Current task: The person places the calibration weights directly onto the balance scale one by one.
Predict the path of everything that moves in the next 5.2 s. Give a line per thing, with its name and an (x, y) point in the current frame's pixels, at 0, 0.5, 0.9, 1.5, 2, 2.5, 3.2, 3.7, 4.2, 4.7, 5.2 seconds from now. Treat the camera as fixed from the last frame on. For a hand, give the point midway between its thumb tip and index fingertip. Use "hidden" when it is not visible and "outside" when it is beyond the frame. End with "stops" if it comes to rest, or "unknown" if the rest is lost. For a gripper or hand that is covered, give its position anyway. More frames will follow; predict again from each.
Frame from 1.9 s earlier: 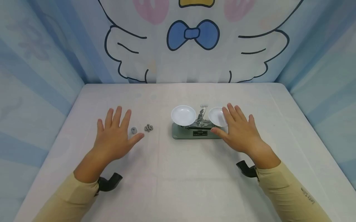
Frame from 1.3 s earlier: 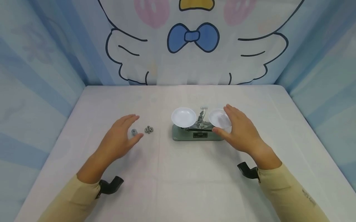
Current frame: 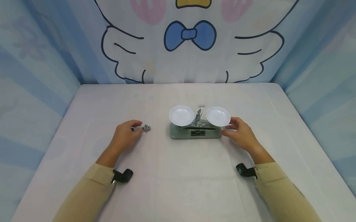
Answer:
small steel calibration weight: (144, 129) (144, 129) (145, 128) (145, 128) (149, 121) (168, 111) (181, 110) (185, 111) (187, 112) stops
left hand: (143, 126) (144, 128) (145, 128) (144, 127) (150, 121) (170, 112) (183, 110) (187, 111) (189, 112) stops
right hand: (224, 125) (220, 130) stops

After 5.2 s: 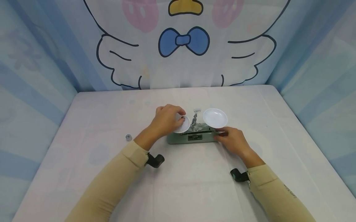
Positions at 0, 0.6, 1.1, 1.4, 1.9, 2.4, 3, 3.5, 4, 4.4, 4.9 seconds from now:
small steel calibration weight: hidden hidden hidden (143, 132) (144, 131) (148, 123) (174, 120) (183, 123) stops
left hand: (186, 117) (156, 117) (145, 128) (144, 131) (144, 132) (150, 123) (175, 121) (184, 123) (186, 124) (185, 123) (175, 123)

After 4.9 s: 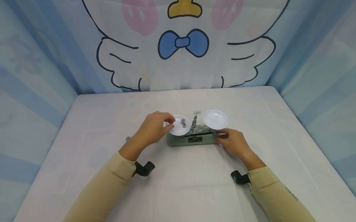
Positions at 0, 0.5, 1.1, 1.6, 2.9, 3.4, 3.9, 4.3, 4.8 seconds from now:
small steel calibration weight: hidden hidden (145, 135) (145, 134) (173, 120) (178, 121) (179, 121) (173, 122) (173, 122)
left hand: (175, 124) (154, 129) (148, 134) (148, 134) (176, 121) (180, 121) (181, 121) (169, 119) (152, 129)

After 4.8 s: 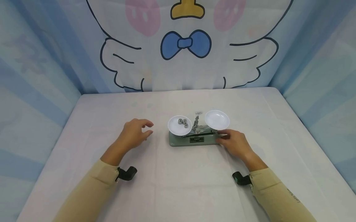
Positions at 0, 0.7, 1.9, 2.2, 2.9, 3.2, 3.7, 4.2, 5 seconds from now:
tiny steel calibration weight: hidden (145, 138) (158, 124) (168, 125) (173, 126) stops
green balance scale with white pans: (196, 133) (197, 133) (188, 133) stops
left hand: (154, 129) (147, 137) (160, 125) (170, 125) (174, 125) (175, 125) (165, 124) (145, 130) (135, 137)
right hand: (218, 136) (218, 136) (211, 135) stops

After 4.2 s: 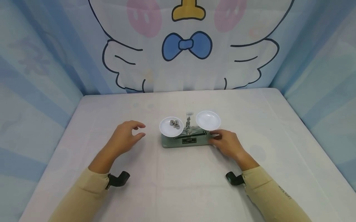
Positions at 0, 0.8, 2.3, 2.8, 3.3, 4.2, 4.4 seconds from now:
large steel calibration weight: hidden (131, 139) (166, 118) (194, 113) (205, 115) (208, 117) (209, 117)
left hand: (146, 130) (136, 138) (170, 118) (198, 115) (208, 115) (212, 118) (212, 118)

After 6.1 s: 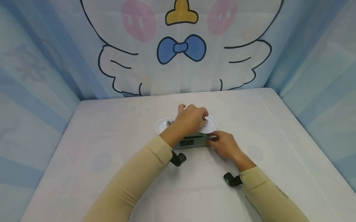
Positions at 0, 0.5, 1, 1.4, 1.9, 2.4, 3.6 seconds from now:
left hand: (207, 119) (207, 119) (207, 118) (206, 118) (182, 116) (159, 124) unknown
right hand: (209, 138) (208, 138) (208, 138) (208, 137) (210, 137) (218, 130) (214, 125)

